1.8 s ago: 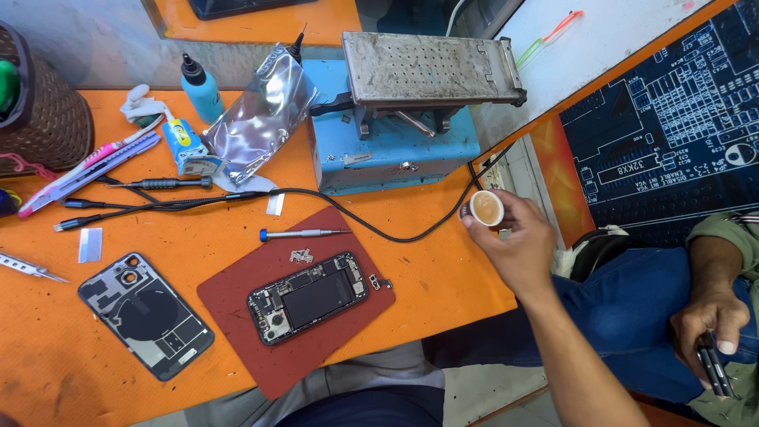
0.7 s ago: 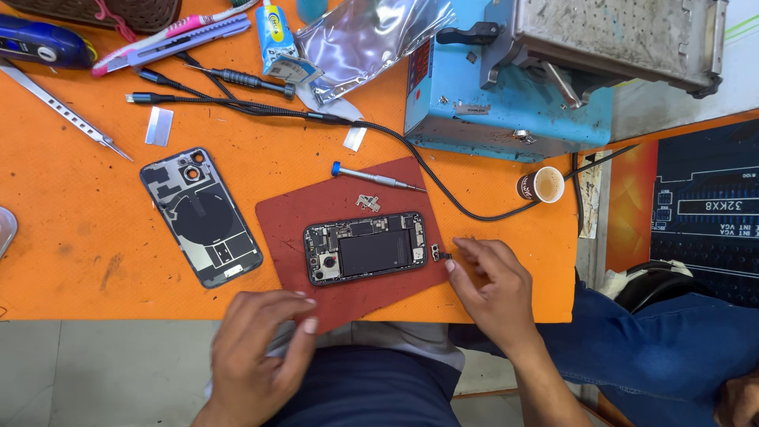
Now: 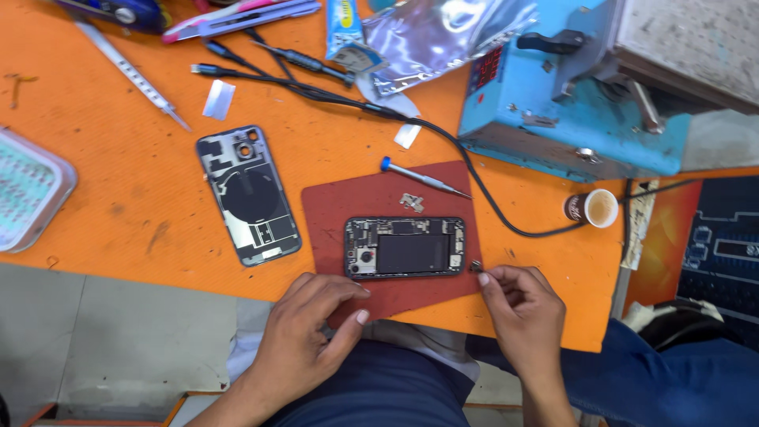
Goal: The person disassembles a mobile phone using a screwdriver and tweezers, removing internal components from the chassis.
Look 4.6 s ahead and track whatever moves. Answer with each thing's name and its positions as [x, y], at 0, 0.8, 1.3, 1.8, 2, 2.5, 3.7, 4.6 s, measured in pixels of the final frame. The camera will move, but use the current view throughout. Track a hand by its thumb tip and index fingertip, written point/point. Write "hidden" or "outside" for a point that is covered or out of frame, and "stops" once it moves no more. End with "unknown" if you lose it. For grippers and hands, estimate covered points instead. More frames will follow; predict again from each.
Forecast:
small camera module with flex cable: [477, 267] [388, 257] [374, 198] [381, 198] stops
left hand: [363, 317]/[360, 296] [342, 300]/[339, 278] [342, 296]/[339, 275] [351, 294]/[337, 254] [358, 297]/[342, 252] [361, 294]/[346, 251] stops
right hand: [484, 278]/[488, 275] [406, 269]/[405, 268] [386, 196]/[391, 191] [449, 261]/[455, 230] [466, 245]/[466, 218] [426, 259]/[429, 231] [424, 241]/[426, 233] [425, 244]/[426, 236]

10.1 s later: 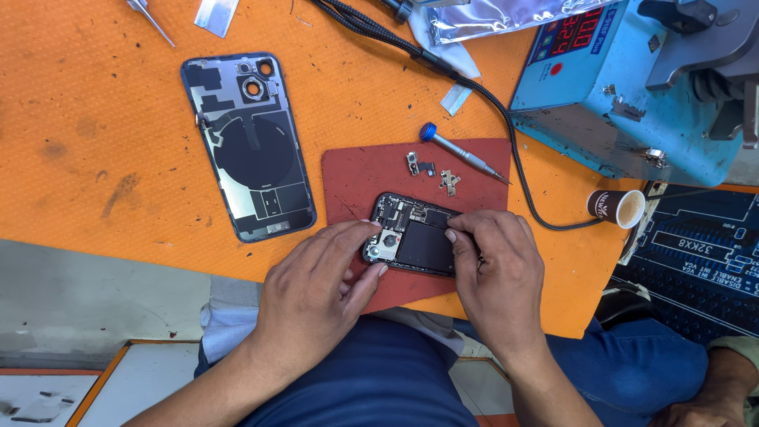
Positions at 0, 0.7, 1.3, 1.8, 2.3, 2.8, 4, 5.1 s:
left hand: [383, 272]/[372, 227] [379, 274]/[370, 230] [440, 259]/[459, 220] [450, 278]/[447, 239] [450, 280]/[448, 240] stops
right hand: [454, 233]/[456, 223] [452, 275]/[485, 214] [475, 236]/[476, 223] [473, 238]/[468, 226] [479, 235]/[471, 226] [467, 237]/[469, 225] [480, 244]/[470, 223] [489, 238]/[466, 228]

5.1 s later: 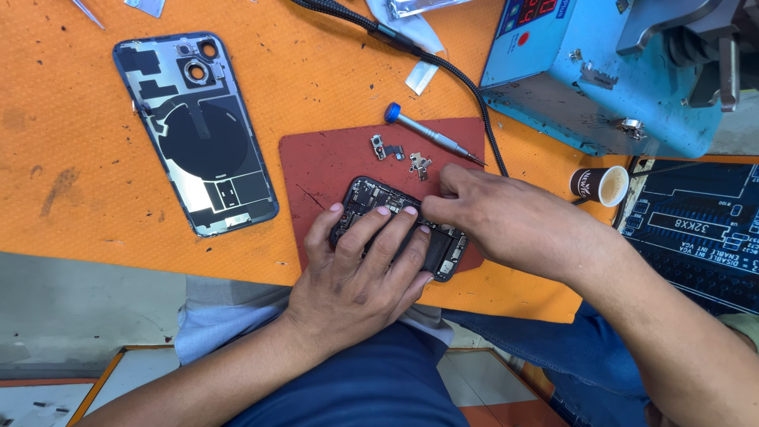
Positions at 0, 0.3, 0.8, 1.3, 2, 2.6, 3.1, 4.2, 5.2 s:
left hand: [426, 275]/[418, 233] [427, 278]/[419, 235] [427, 278]/[419, 235] [427, 279]/[419, 236] [427, 279]/[420, 234] [429, 280]/[420, 237] [429, 285]/[416, 238] [427, 283]/[417, 242] [384, 262]/[370, 238]
right hand: [468, 227]/[444, 217] [468, 235]/[444, 218] [462, 233]/[448, 222] [465, 226]/[431, 215] [460, 231]/[446, 220] [466, 233]/[448, 222] [467, 224]/[444, 220] [436, 235]/[444, 215] [432, 233]/[438, 222]

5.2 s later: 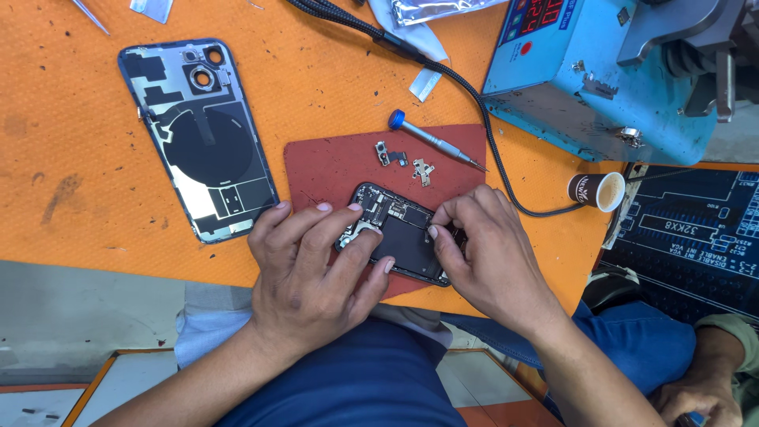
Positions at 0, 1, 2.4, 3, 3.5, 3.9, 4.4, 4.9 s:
opened phone chassis: [403, 236] [405, 235] [406, 244] [387, 239] [365, 252] [317, 309] [371, 228] [385, 236]
left hand: [387, 262]/[374, 239] [389, 265]/[371, 233] [380, 270]/[362, 237] [372, 270]/[361, 238] [351, 289]/[338, 260] [291, 321]/[271, 299] [357, 261]/[341, 231] [355, 257]/[337, 225]
right hand: [434, 233]/[440, 223] [436, 254]/[438, 244] [402, 209]/[408, 201] [398, 232]/[413, 224] [388, 246]/[397, 232] [315, 276]/[325, 276] [390, 225]/[400, 216] [394, 208]/[391, 185]

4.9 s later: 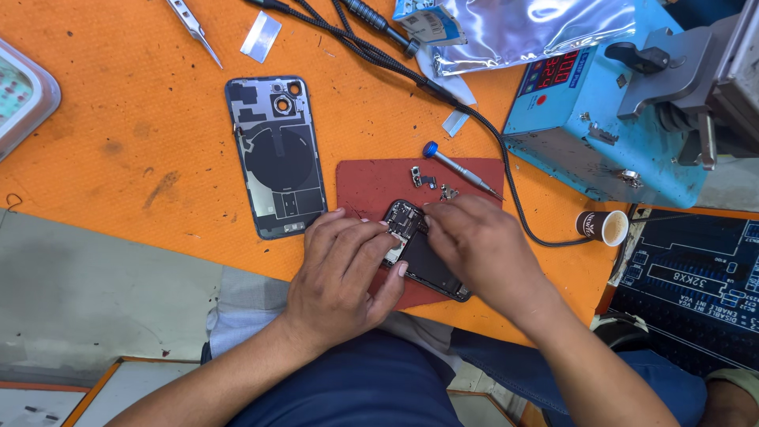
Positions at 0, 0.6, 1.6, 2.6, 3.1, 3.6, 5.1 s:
left hand: [399, 267]/[391, 238] [399, 264]/[391, 238] [399, 263]/[393, 237] [401, 261]/[396, 236] [407, 286]/[414, 214] stops
right hand: [430, 229]/[429, 210] [426, 220]/[425, 206] [424, 223]/[425, 206] [436, 218]/[440, 203] [424, 284]/[446, 222] [425, 248]/[435, 238] [420, 243]/[428, 231]

